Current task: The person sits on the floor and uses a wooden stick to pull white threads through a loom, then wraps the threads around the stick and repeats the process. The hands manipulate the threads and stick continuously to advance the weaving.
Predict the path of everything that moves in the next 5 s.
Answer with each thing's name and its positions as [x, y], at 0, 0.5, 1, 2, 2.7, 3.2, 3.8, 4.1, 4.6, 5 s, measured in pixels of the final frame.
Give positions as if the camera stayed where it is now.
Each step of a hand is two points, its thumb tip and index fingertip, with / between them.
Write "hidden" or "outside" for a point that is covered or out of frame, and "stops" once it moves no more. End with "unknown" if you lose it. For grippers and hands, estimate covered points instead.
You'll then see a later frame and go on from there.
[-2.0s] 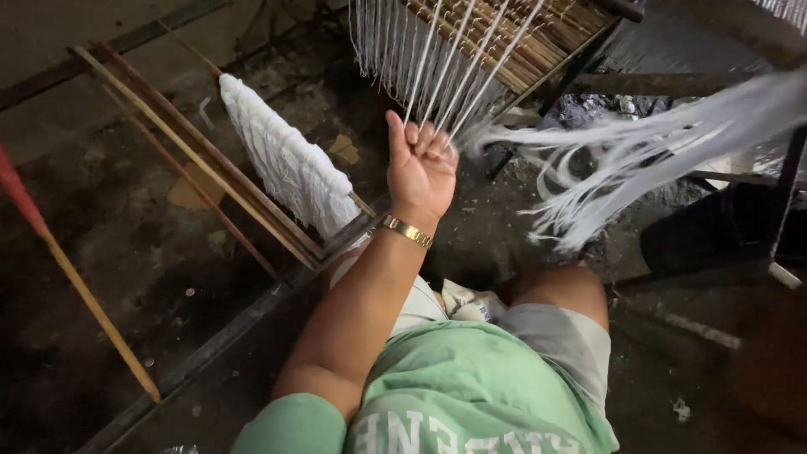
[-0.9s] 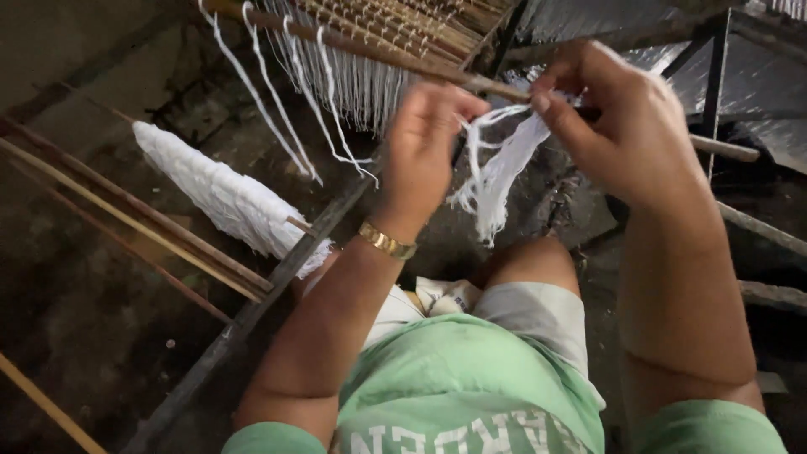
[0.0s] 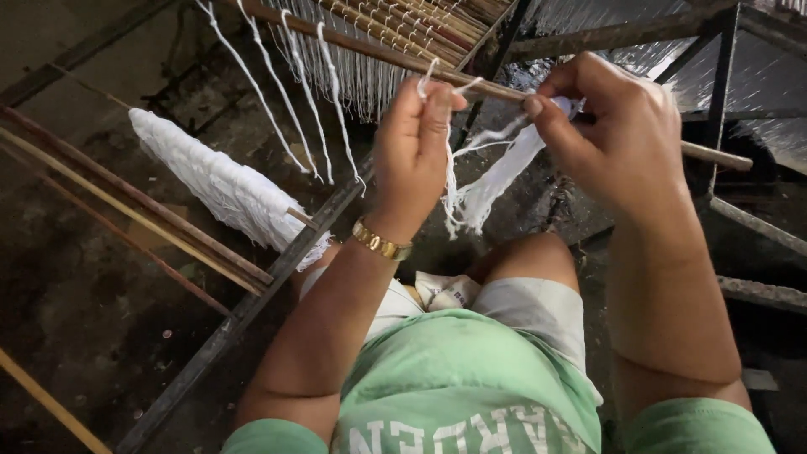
brown wooden stick: [422, 67] [373, 65] [393, 77] [432, 59] [472, 19] [404, 23] [364, 40] [360, 45] [355, 55] [351, 46]
small bundle of white threads: [507, 164] [492, 158] [497, 169] [486, 144] [515, 114] [494, 150] [497, 150] [493, 168] [495, 163] [492, 157]
left hand: [452, 101]/[463, 103] [482, 127]/[488, 123] [449, 121]/[455, 107] [348, 83]/[372, 96] [503, 33]/[524, 23] [512, 93]/[512, 93] [483, 107]/[493, 102] [485, 110]/[499, 112] [490, 109]/[493, 108] [494, 123]/[502, 123]
right hand: [533, 105]/[544, 110] [528, 100]/[524, 104] [541, 112]/[515, 100] [520, 79]/[527, 75] [576, 50]/[562, 29] [543, 60]/[546, 65] [512, 89]/[540, 102] [499, 112]/[542, 100] [535, 92]/[537, 101] [528, 93]/[527, 97]

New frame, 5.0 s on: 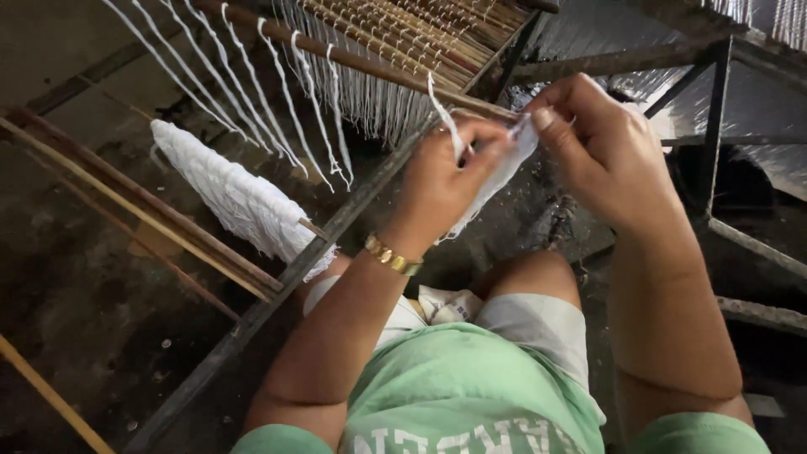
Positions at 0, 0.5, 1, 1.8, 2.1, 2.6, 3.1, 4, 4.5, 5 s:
brown wooden stick: [372, 68] [367, 75] [364, 74] [374, 75] [395, 68] [395, 63] [390, 55] [381, 37] [368, 43] [343, 45]
small bundle of white threads: [502, 174] [493, 179] [497, 180] [495, 178] [488, 170] [489, 153] [593, 91] [502, 153] [500, 174] [496, 166]
left hand: [504, 142]/[511, 142] [475, 136]/[483, 143] [469, 130]/[479, 134] [443, 128]/[436, 129] [411, 102]/[425, 132] [351, 88]/[368, 72] [443, 147]/[459, 152] [486, 100]/[496, 103] [491, 117]/[493, 113] [477, 118]/[480, 101]
right hand: [537, 115]/[536, 119] [507, 125]/[532, 131] [515, 124]/[537, 133] [528, 121]/[518, 111] [509, 117]/[496, 105] [526, 106]/[527, 100] outside [550, 87]/[551, 87] [548, 101]/[541, 90] [550, 112]/[530, 104]

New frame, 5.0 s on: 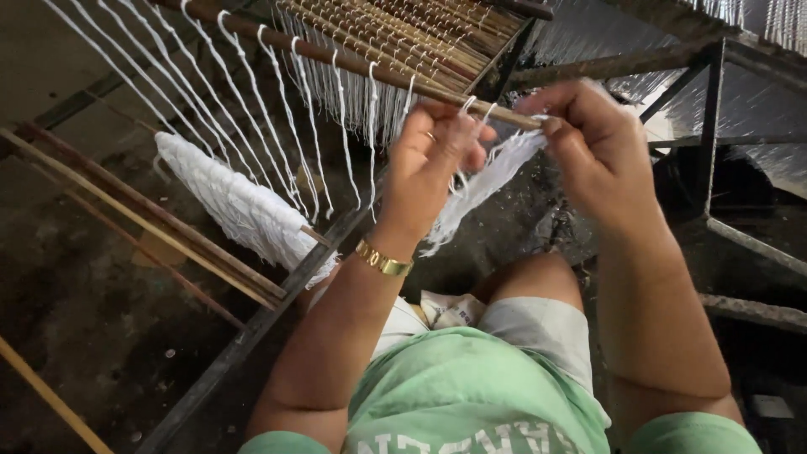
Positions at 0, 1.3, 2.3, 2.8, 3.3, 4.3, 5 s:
brown wooden stick: [340, 61] [331, 90] [317, 69] hidden hidden [390, 56] hidden
small bundle of white threads: [492, 174] [548, 327] [548, 327] [548, 327] [548, 327] [548, 327] hidden
left hand: [472, 128]/[475, 112] [459, 136]/[477, 135] [430, 146]/[451, 159] [401, 207]/[410, 231] [400, 259]/[403, 264] [395, 256]/[398, 261] [424, 264]/[429, 267]
right hand: [543, 121]/[524, 114] [580, 195]/[571, 173] [517, 157]/[502, 122] [540, 13]/[519, 22] unknown

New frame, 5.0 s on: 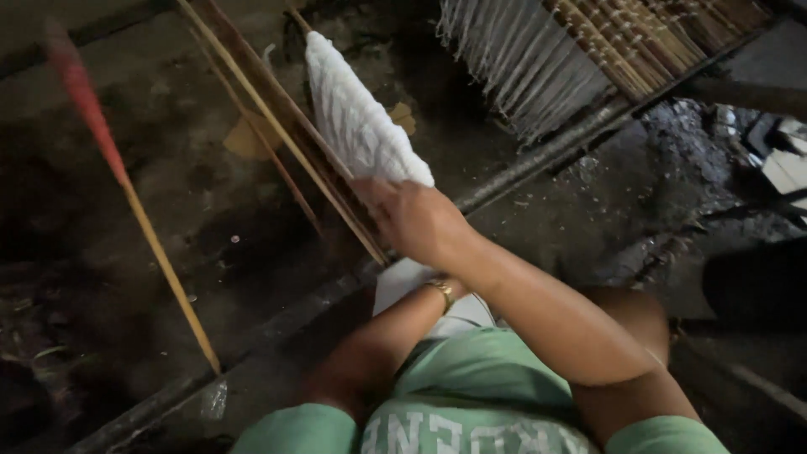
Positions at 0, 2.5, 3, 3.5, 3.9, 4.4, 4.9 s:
small bundle of white threads: hidden [627, 247] [624, 263] [648, 310] [690, 331] [700, 292] [686, 300]
red-tipped wooden stick: [288, 116] [786, 350] [733, 311] [561, 218] [773, 333] [694, 246] [678, 242]
left hand: [514, 262]/[518, 268] [600, 234]/[595, 210] [627, 239]/[625, 215] [687, 317]/[691, 300] [658, 265]/[676, 241] [678, 274]/[672, 270] [681, 288]/[666, 265]

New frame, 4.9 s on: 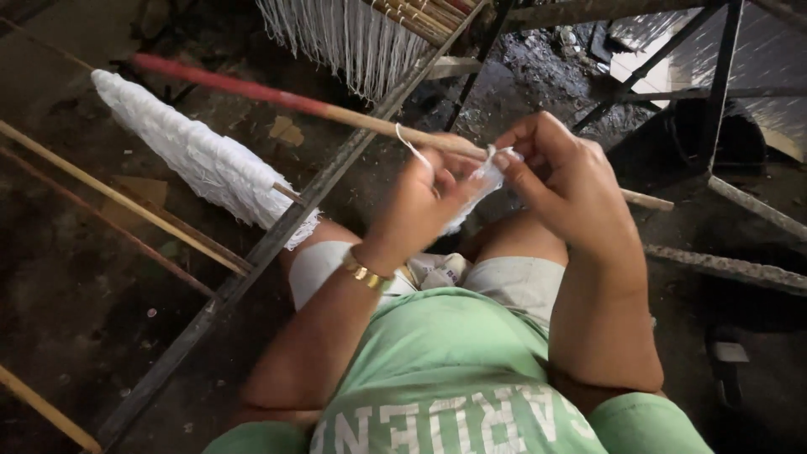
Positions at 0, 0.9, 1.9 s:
small bundle of white threads: [479, 187] [480, 207] [504, 226]
red-tipped wooden stick: [403, 132] [390, 125] [420, 134]
left hand: [485, 180]/[476, 167] [475, 184]/[482, 173] [445, 168]/[468, 178]
right hand: [501, 157]/[499, 152] [486, 181]/[502, 166] [518, 179]/[536, 187]

